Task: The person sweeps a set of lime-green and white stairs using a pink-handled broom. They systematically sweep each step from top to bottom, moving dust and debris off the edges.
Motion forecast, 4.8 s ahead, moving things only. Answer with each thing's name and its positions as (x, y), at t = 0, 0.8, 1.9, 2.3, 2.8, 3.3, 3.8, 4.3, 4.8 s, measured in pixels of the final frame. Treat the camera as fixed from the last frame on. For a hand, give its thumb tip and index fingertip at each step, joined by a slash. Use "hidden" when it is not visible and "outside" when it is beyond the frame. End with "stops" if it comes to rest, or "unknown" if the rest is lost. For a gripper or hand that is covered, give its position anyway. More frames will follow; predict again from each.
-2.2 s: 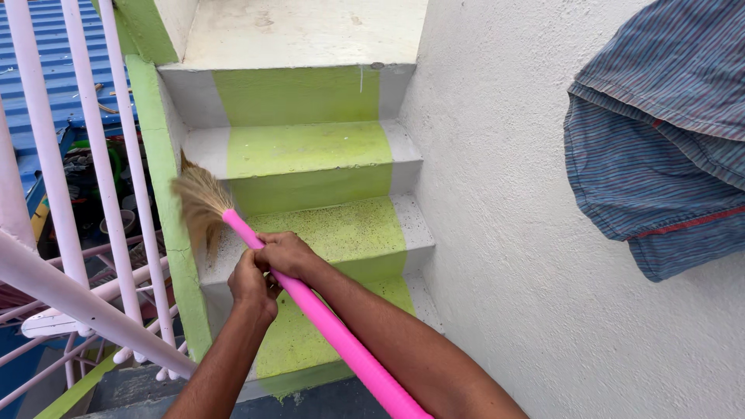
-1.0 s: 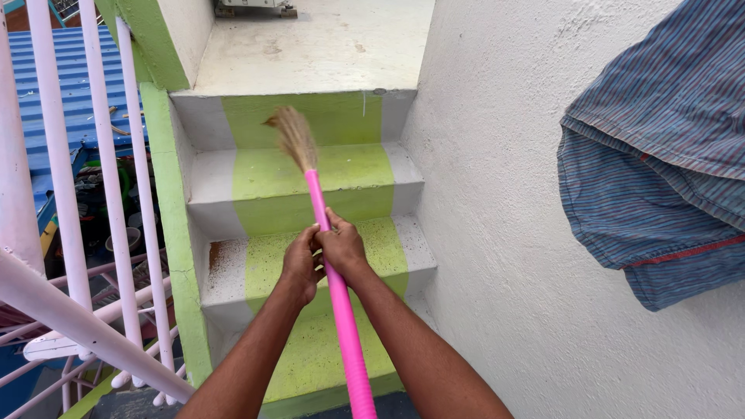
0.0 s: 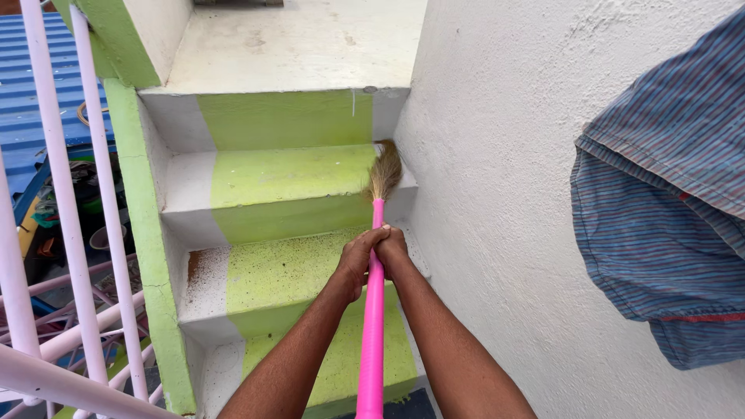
pink-handled grass broom: (376, 277) (297, 296) (280, 334) (271, 343) (277, 341) (258, 336) (242, 340) (252, 344) (248, 342)
left hand: (386, 228)/(383, 234) (288, 258)/(288, 259) (258, 284)/(267, 283) (240, 310)/(255, 309) (235, 294)/(243, 287) (226, 284)/(240, 284) (213, 281)/(234, 282) (221, 293)/(243, 294) (222, 296)/(239, 301)
right hand: (380, 224)/(373, 235) (285, 252)/(274, 254) (263, 296)/(261, 267) (246, 312)/(237, 292) (243, 296)/(235, 280) (239, 288)/(233, 271) (226, 289)/(227, 271) (237, 297)/(241, 279) (233, 297)/(230, 288)

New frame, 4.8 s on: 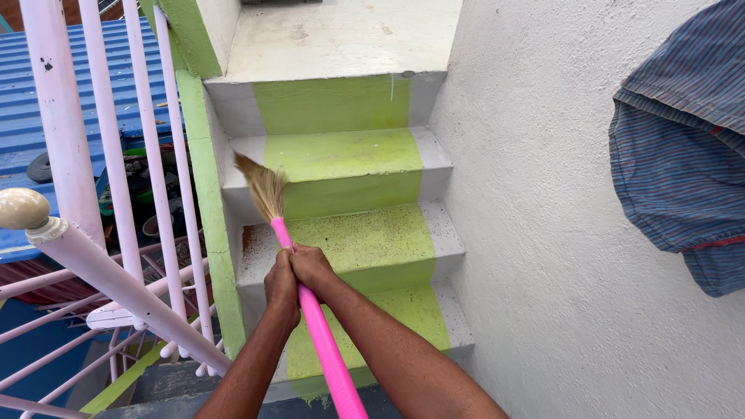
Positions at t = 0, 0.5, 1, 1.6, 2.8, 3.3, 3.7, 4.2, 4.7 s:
pink-handled grass broom: (305, 293) (311, 294) (310, 291) (312, 291) (329, 288) (299, 291) (297, 286) (319, 277) (300, 291)
left hand: (285, 249)/(298, 258) (286, 254)/(294, 261) (281, 252)/(295, 258) (282, 242)/(300, 245) (315, 236)/(332, 253) (273, 241)/(293, 248) (271, 235)/(284, 240) (299, 232)/(310, 237) (269, 252)/(287, 257)
right hand: (292, 254)/(287, 248) (291, 257)/(283, 252) (283, 254)/(279, 243) (293, 246)/(295, 227) (326, 244)/(329, 237) (285, 248)/(291, 228) (277, 242)/(277, 226) (307, 240)/(310, 223) (280, 251)/(278, 240)

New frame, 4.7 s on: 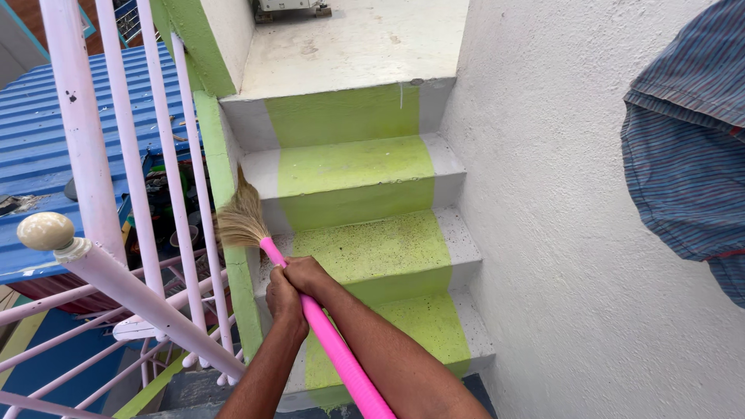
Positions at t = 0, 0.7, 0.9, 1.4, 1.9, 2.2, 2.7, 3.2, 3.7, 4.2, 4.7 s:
pink-handled grass broom: (309, 305) (343, 311) (338, 318) (376, 325) (419, 360) (436, 379) (434, 392) (451, 388) (428, 376) (431, 375) (446, 372)
left hand: (276, 267)/(294, 272) (314, 270)/(333, 273) (306, 273)/(320, 273) (358, 280)/(365, 281) (419, 315)/(411, 301) (436, 320)/(444, 318) (436, 324)/(440, 329) (441, 323)/(443, 328) (432, 319)/(440, 326) (436, 319)/(447, 331) (449, 330)/(455, 343)
right hand: (287, 266)/(285, 255) (326, 268)/(324, 255) (316, 277)/(315, 257) (357, 286)/(348, 269) (418, 315)/(416, 292) (438, 323)/(439, 305) (433, 320)/(418, 322) (436, 316)/(424, 321) (435, 313)/(427, 319) (443, 323)/(437, 319) (453, 332)/(444, 325)

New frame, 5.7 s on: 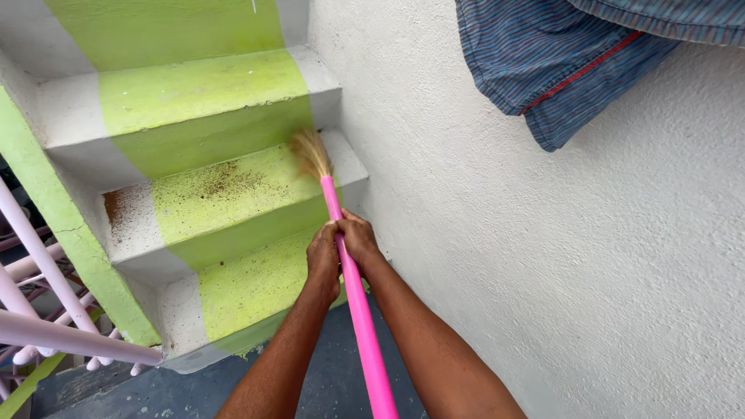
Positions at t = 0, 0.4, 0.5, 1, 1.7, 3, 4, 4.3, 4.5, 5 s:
pink-handled grass broom: (352, 276) (341, 275) (344, 276) (336, 286) (323, 294) (300, 316) (271, 312) (260, 311) (259, 316) (263, 305)
left hand: (331, 226)/(340, 227) (324, 235)/(329, 235) (329, 230)/(331, 230) (318, 236)/(320, 240) (324, 238)/(332, 246) (306, 270)/(305, 276) (274, 267)/(278, 279) (266, 260)/(272, 259) (259, 265)/(268, 277) (264, 281)/(272, 296)
right hand: (338, 220)/(338, 207) (330, 228)/(327, 218) (333, 229)/(332, 215) (321, 234)/(314, 226) (327, 242)/(322, 240) (293, 270)/(281, 279) (272, 269)/(260, 279) (270, 254)/(255, 266) (261, 264)/(253, 277) (264, 276)/(253, 291)

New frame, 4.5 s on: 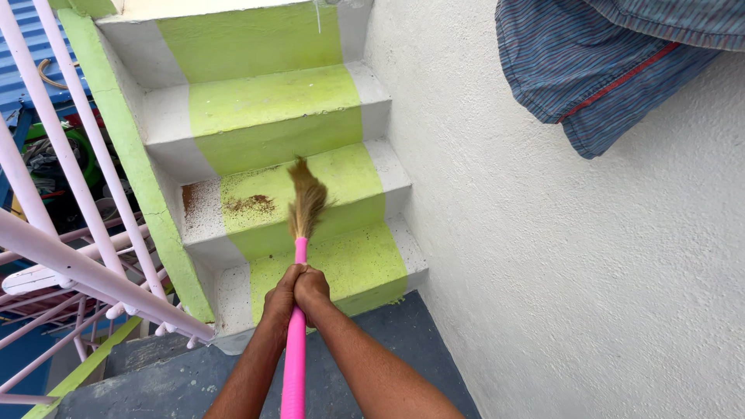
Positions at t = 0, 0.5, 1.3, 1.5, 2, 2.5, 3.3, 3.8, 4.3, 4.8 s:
pink-handled grass broom: (297, 312) (302, 302) (302, 310) (298, 309) (303, 302) (311, 296) (308, 307) (310, 305) (308, 299) (305, 302)
left hand: (302, 263)/(308, 276) (305, 279)/(310, 295) (300, 262)/(300, 266) (305, 262)/(312, 268) (309, 253)/(316, 269) (311, 244)/(319, 254) (295, 262)/(298, 273) (296, 255)/(302, 267) (293, 258)/(302, 270) (284, 258)/(291, 266)
right hand: (302, 265)/(294, 277) (304, 276)/(294, 289) (292, 268)/(286, 264) (309, 260)/(308, 257) (315, 252)/(304, 262) (315, 246)/(305, 257) (295, 263)/(282, 273) (300, 255)/(291, 267) (300, 256)/(291, 257) (289, 259)/(284, 249)

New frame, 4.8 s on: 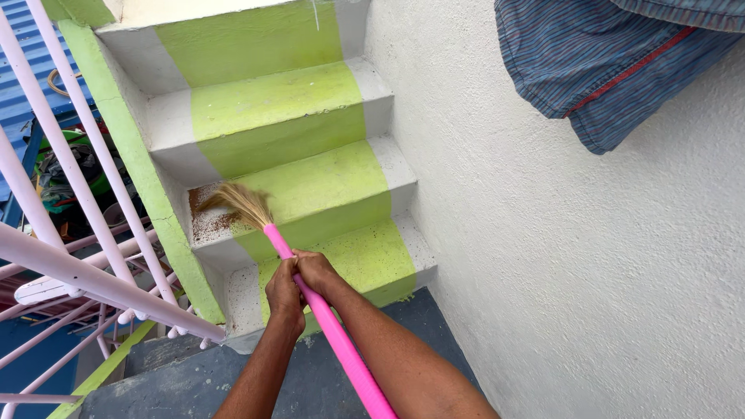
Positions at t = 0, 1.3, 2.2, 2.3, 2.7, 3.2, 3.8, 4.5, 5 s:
pink-handled grass broom: (315, 303) (311, 294) (319, 301) (314, 296) (316, 301) (308, 302) (308, 296) (311, 268) (292, 286)
left hand: (293, 259)/(300, 267) (293, 244)/(291, 254) (299, 251)/(296, 246) (299, 248)/(295, 241) (298, 252)/(299, 248) (294, 262)/(296, 259) (297, 261)/(302, 261) (294, 235)/(296, 227) (278, 259)/(280, 257)
right hand: (298, 259)/(293, 250) (298, 253)/(287, 250) (301, 249)/(289, 251) (302, 247)/(294, 243) (301, 254)/(292, 255) (302, 264)/(291, 266) (302, 264)/(295, 266) (302, 233)/(293, 229) (282, 259)/(273, 253)

